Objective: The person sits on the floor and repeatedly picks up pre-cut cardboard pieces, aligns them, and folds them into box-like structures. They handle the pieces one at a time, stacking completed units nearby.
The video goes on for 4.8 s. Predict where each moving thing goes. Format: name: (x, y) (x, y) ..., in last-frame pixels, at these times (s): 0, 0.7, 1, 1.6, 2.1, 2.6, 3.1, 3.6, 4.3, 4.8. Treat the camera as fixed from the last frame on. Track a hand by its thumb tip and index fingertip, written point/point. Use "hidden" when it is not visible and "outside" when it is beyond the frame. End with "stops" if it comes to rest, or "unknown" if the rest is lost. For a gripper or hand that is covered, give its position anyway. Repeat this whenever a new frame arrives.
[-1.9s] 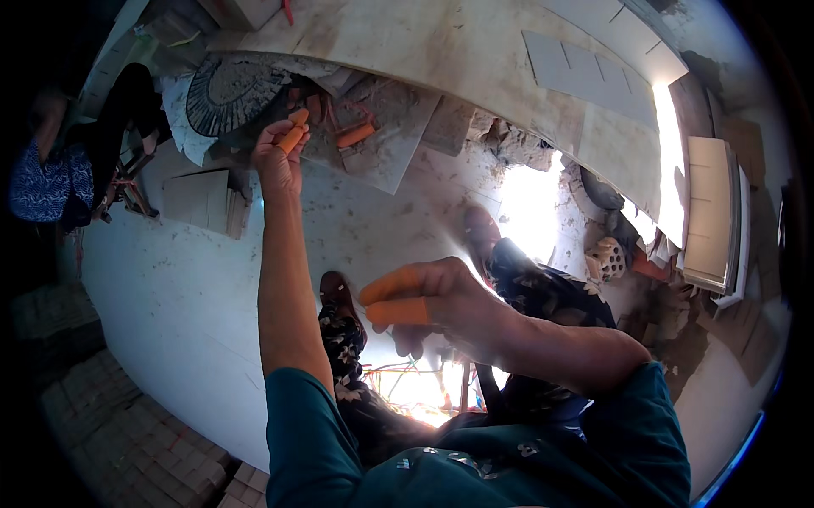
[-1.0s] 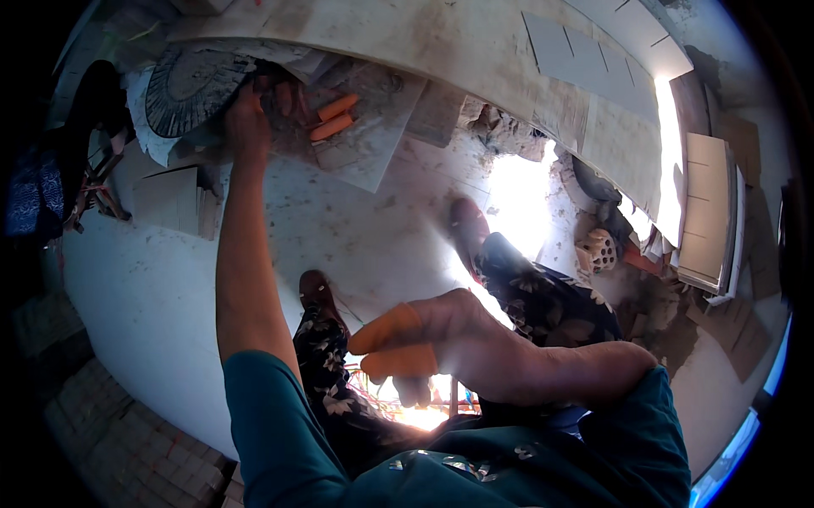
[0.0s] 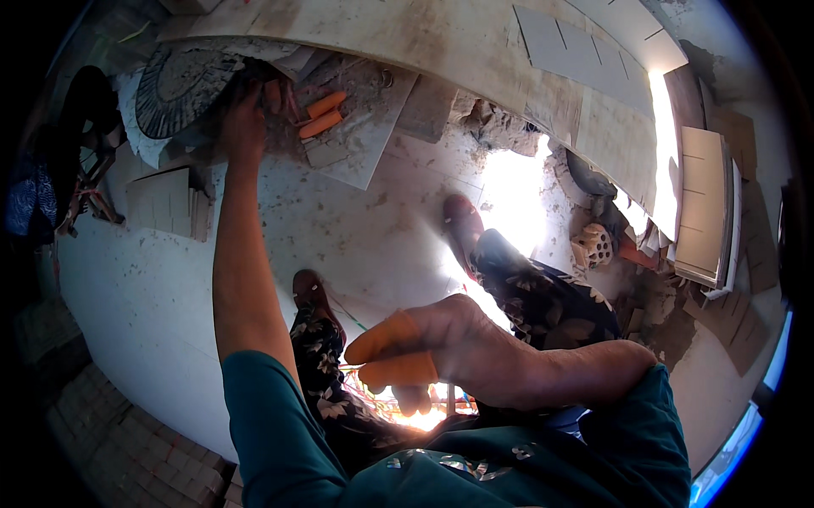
dusty orange finger cot: (272, 95) (260, 144) (261, 308) (259, 211) hidden hidden hidden hidden (263, 92) (263, 92)
left hand: (254, 105)/(255, 87) (235, 147)/(238, 133) (230, 285)/(233, 267) (248, 216)/(249, 202) (253, 118)/(249, 102) (267, 89)/(262, 79) (224, 117)/(223, 108) (280, 104)/(279, 90) (308, 99)/(305, 101) (286, 93)/(285, 89)
right hand: (377, 380)/(353, 358) (387, 257)/(370, 229) (354, 256)/(326, 216) (346, 276)/(340, 265) (372, 378)/(349, 350) (381, 367)/(358, 356) (370, 371)/(353, 358) (365, 376)/(347, 355) (386, 370)/(363, 360) (389, 379)/(360, 357)

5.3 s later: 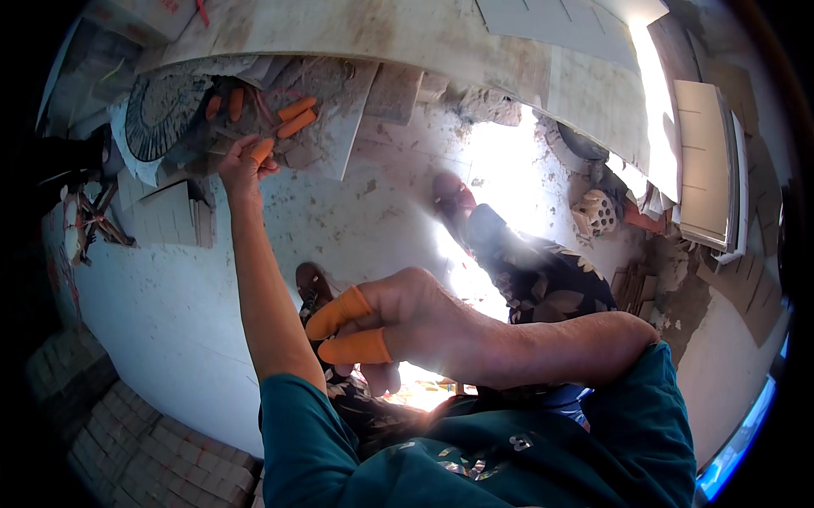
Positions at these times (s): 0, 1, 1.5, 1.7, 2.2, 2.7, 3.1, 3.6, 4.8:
orange rubber finger cot: (296, 123) (233, 136) (222, 254) (287, 244) (294, 244) (294, 257) (304, 261) (285, 253) (296, 198)
left hand: (258, 144)/(259, 137) (214, 137)/(219, 137) (247, 290)/(257, 284) (286, 286)/(294, 271) (302, 302)/(252, 244) (303, 297)/(271, 266) (320, 297)/(300, 263) (275, 286)/(277, 260) (357, 281)/(296, 205)
right hand: (334, 354)/(319, 338) (326, 327)/(321, 318) (273, 280)/(264, 256) (279, 274)/(268, 257) (302, 264)/(296, 252) (303, 274)/(294, 259) (320, 269)/(302, 256) (307, 241)/(275, 190) (341, 251)/(338, 235)

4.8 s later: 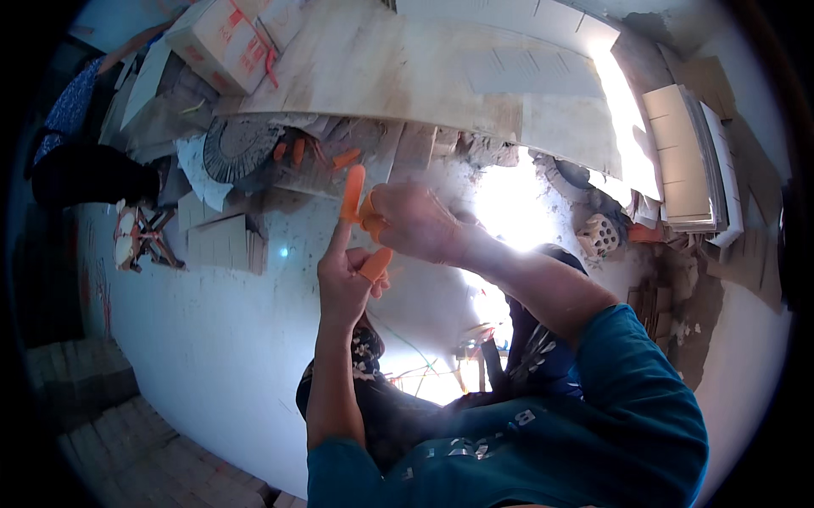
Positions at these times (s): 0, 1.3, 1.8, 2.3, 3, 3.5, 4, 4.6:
orange rubber finger cot: (352, 193) (347, 206) (327, 195) (285, 223) hidden hidden hidden hidden
left hand: (388, 252)/(349, 206) (385, 269)/(352, 206) (350, 222)/(330, 189) (312, 222)/(294, 209) (355, 242)/(354, 229) (393, 265)/(398, 268) (315, 230)/(319, 204) (353, 245)/(372, 240)
right hand: (378, 230)/(376, 219) (351, 212)/(325, 225) (340, 219)/(326, 238) (332, 247)/(333, 237) (350, 218)/(353, 225) (343, 224)/(354, 235) (339, 223)/(347, 239) (360, 208)/(360, 222)

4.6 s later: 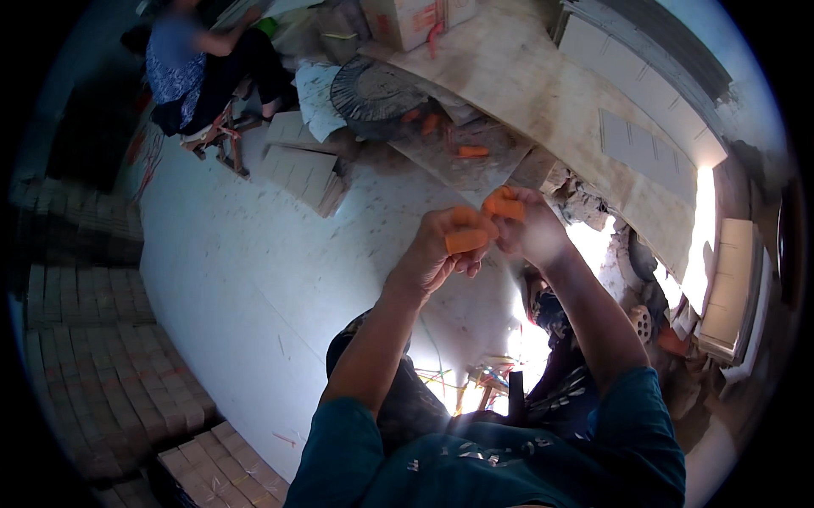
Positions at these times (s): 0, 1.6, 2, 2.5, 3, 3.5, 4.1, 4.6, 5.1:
small folding stool: (496, 394) (496, 394) (496, 394) (496, 394) (496, 394) (496, 394) (496, 394) (499, 391) (494, 417)
left hand: (483, 228)/(493, 233) (458, 252)/(463, 251) (443, 244)/(466, 222) (435, 235)/(459, 215) (407, 305)/(403, 285) (423, 329)/(420, 310) (420, 370)/(419, 351) (441, 366)/(440, 347) (493, 293)/(496, 272)
right hand: (497, 200)/(491, 212) (461, 211)/(462, 204) (480, 201)/(445, 191) (537, 198)/(506, 194) (679, 365)/(673, 353) (647, 400)/(642, 383) (486, 402)/(490, 396) (464, 409)/(466, 410) (453, 444)/(454, 444)

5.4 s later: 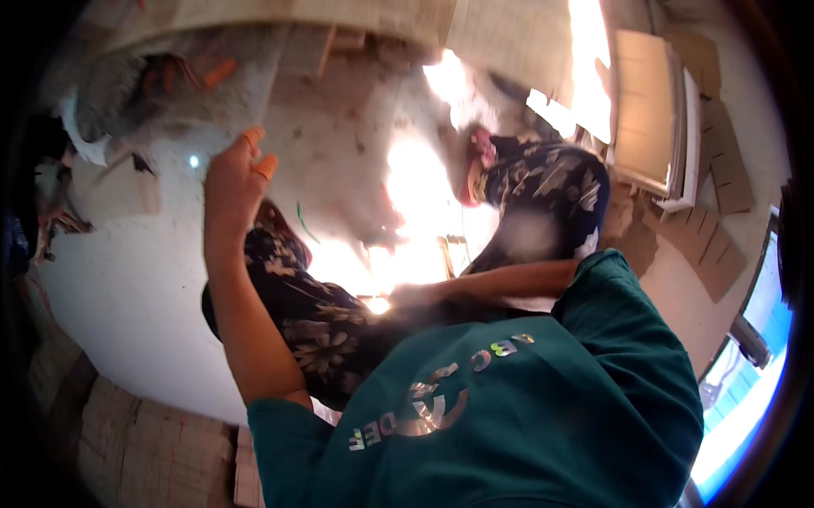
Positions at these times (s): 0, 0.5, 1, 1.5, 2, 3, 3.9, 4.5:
small folding stool: (426, 263) (412, 252) (425, 249) (413, 195) (411, 189) (400, 193) (415, 181) (415, 181)
left hand: (267, 163)/(255, 138) (291, 150)/(281, 130) (376, 172)/(380, 146) (316, 88)/(309, 68) (383, 162)/(380, 136) (370, 52)/(369, 33) outside outside
right hand: (394, 318)/(398, 315) (391, 263)/(383, 259) (392, 287)/(405, 287) (392, 219)/(396, 225) (375, 194)/(381, 191) (390, 210)/(379, 206) outside outside/(489, 1)

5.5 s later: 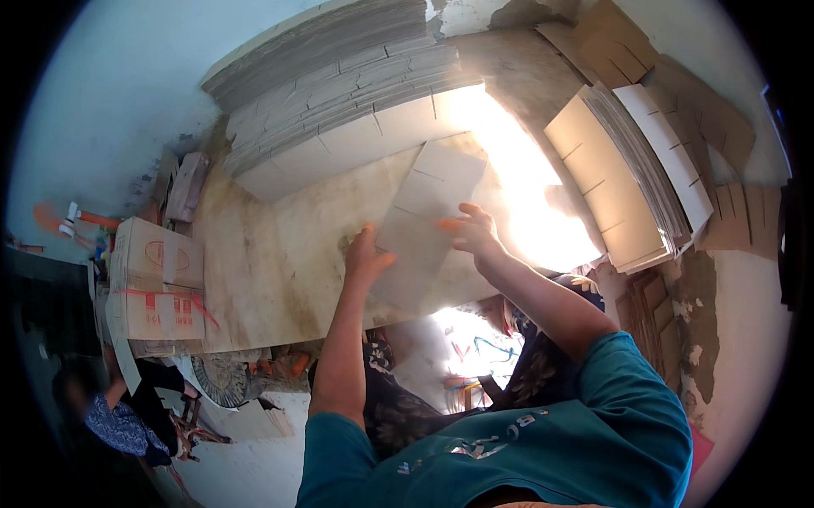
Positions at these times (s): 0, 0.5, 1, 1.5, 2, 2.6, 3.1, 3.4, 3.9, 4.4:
short slotted cardboard piece: (424, 226) (424, 231) (396, 240) (359, 176) (489, 94) (487, 97) (472, 101) (469, 103) (474, 106) (471, 100)
long slotted cardboard strip: hidden hidden (386, 131) (386, 131) (386, 131) (386, 131) (380, 130) (386, 141) (392, 154) (397, 177)
left hand: (391, 256)/(376, 232) (395, 253)/(383, 246) (371, 266)/(369, 249) (357, 235)/(348, 231) (392, 150)/(383, 126) (396, 114)/(399, 96) (411, 129)/(412, 119) (426, 137)/(430, 132) (434, 145)/(438, 141) (460, 158)/(466, 152)
right hand: (448, 221)/(462, 209) (455, 222)/(467, 208) (435, 217)/(444, 214) (415, 249)/(422, 199) (502, 143)/(532, 106) (499, 143)/(520, 104) (489, 147)/(507, 107) (490, 151)/(502, 108) (499, 157)/(515, 116) (502, 159)/(513, 123)

